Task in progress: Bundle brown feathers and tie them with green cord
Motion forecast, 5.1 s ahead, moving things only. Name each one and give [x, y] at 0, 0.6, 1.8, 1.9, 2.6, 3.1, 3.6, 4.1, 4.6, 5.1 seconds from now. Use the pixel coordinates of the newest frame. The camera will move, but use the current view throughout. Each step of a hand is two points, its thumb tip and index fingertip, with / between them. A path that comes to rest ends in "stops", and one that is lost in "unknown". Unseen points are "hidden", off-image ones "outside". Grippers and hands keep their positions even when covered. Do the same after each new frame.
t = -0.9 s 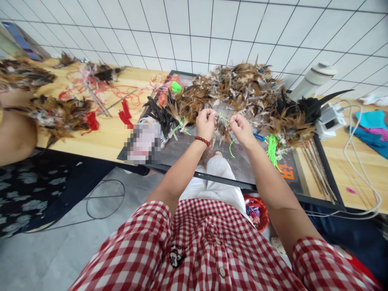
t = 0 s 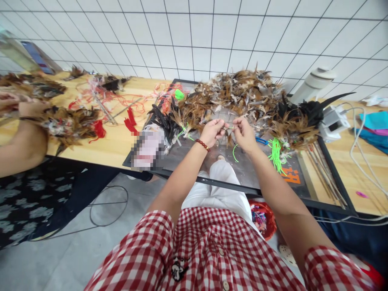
left hand: [228, 119]/[223, 125] [227, 118]/[221, 123] [228, 124]/[225, 126] [228, 125]/[226, 126] [223, 127]/[224, 124] [222, 128]/[221, 123] [228, 125]/[224, 124] unknown
right hand: [235, 129]/[232, 124] [230, 132]/[224, 132] [235, 125]/[233, 127] [235, 124]/[233, 127] [231, 128]/[232, 133] [236, 125]/[237, 131] [235, 126]/[234, 130] [220, 141]/[218, 137] [241, 131]/[238, 131] [234, 135]/[231, 136]

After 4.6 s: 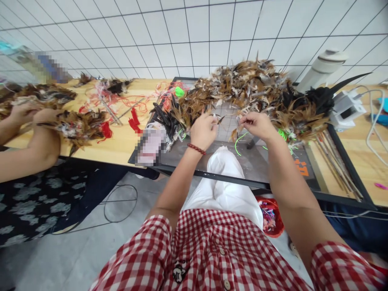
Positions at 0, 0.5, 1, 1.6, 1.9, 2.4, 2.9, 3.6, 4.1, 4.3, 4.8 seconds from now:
untied bunch of brown feathers: [217, 120] [219, 120] [226, 118] [233, 116] [226, 118] [230, 118] [234, 116] [235, 117] [235, 116] [235, 116] [218, 104]
left hand: [214, 125]/[216, 126] [214, 122]/[215, 119] [188, 132]/[187, 133] [234, 119]/[232, 120] [227, 116]/[224, 118] [231, 119]/[229, 120] [232, 123]/[234, 125] [237, 127]/[235, 130] [234, 126]/[236, 130] [236, 128]/[237, 130] [224, 112]/[225, 113]
right hand: [242, 124]/[238, 124] [236, 128]/[232, 130] [237, 115]/[242, 115] [229, 119]/[236, 116] [228, 119]/[233, 120] [226, 123]/[232, 121] [229, 120]/[231, 122] [232, 116]/[231, 119] [230, 120]/[232, 123] [230, 119]/[231, 123] [239, 109]/[239, 111]

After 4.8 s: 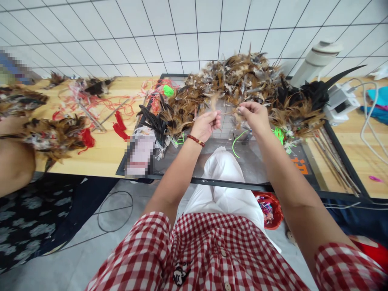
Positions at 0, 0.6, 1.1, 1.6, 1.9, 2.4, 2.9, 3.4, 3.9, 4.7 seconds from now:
untied bunch of brown feathers: [213, 103] [205, 104] [204, 107] [214, 113] [221, 115] [223, 109] [225, 111] [193, 97] [213, 105] [220, 106]
left hand: [220, 112]/[220, 113] [211, 108]/[211, 109] [212, 110]/[212, 111] [220, 118]/[220, 121] [224, 122]/[223, 122] [222, 120]/[223, 119] [225, 120]/[226, 121] [198, 102]/[202, 100] [216, 110]/[217, 112] [224, 114]/[226, 119]
right hand: [234, 108]/[235, 109] [228, 101]/[229, 105] [225, 105]/[226, 108] [228, 98]/[234, 103] [228, 99]/[234, 103] [218, 116]/[224, 117] [218, 113]/[225, 117] [223, 116]/[220, 118] [213, 110]/[219, 110] unknown

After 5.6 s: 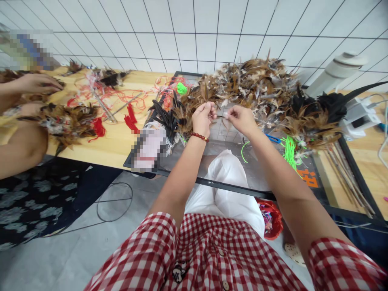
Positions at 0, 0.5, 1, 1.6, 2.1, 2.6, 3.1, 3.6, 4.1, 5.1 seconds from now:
untied bunch of brown feathers: [206, 99] [223, 110] [214, 101] [220, 104] [223, 107] [228, 111] [224, 107] [224, 109] [231, 114] [229, 111]
left hand: [212, 99]/[214, 103] [229, 116]/[230, 120] [218, 104]/[218, 108] [228, 110]/[225, 116] [231, 112]/[228, 118] [235, 118]/[232, 123] [229, 114]/[228, 117] [229, 116]/[228, 119] [234, 123]/[232, 126] [234, 121]/[232, 124]
right hand: [226, 118]/[224, 117] [231, 116]/[225, 116] [227, 126]/[227, 125] [237, 117]/[234, 118] [226, 120]/[231, 122] [234, 118]/[231, 119] [252, 122]/[247, 122] [240, 121]/[236, 120] [235, 122]/[231, 123] [235, 120]/[231, 122]

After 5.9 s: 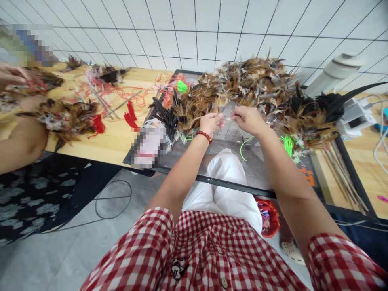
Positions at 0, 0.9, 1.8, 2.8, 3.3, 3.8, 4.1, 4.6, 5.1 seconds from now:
untied bunch of brown feathers: [216, 107] [221, 106] [225, 108] [220, 105] [214, 102] [221, 104] [224, 106] [230, 110] [220, 106]
single green cord: [241, 147] [241, 147] [241, 147] [267, 137] hidden hidden hidden hidden hidden
left hand: [224, 114]/[223, 117] [224, 113]/[223, 116] [227, 119]/[227, 122] [221, 112]/[222, 115] [220, 108]/[219, 112] [226, 112]/[226, 115] [230, 115]/[229, 119] [237, 120]/[233, 123] [228, 113]/[227, 117]
right hand: [234, 117]/[230, 119] [231, 124]/[226, 120] [230, 118]/[228, 117] [285, 135]/[281, 136] [241, 130]/[239, 131] [243, 112]/[246, 115] [234, 112]/[242, 118] [234, 113]/[237, 117] [239, 121]/[234, 122]

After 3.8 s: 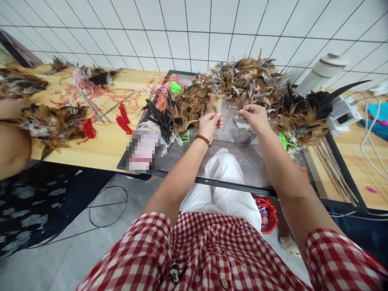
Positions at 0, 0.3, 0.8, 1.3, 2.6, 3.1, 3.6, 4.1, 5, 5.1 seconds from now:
untied bunch of brown feathers: [216, 104] [219, 107] [226, 110] [216, 106] [219, 108] [218, 108] [225, 111] [224, 109] [226, 112] [228, 112]
left hand: [221, 112]/[221, 116] [225, 116]/[225, 119] [233, 119]/[229, 123] [223, 113]/[222, 117] [224, 119]/[225, 122] [224, 117]/[225, 119] [232, 120]/[230, 122] [226, 117]/[227, 118] [234, 121]/[230, 125] [235, 121]/[231, 127]
right hand: [238, 112]/[241, 114] [230, 112]/[238, 117] [230, 113]/[233, 117] [234, 121]/[230, 122] [250, 116]/[249, 118] [236, 119]/[235, 114] [237, 103]/[240, 107] [231, 111]/[234, 117] [227, 114]/[231, 121] [228, 114]/[232, 121]

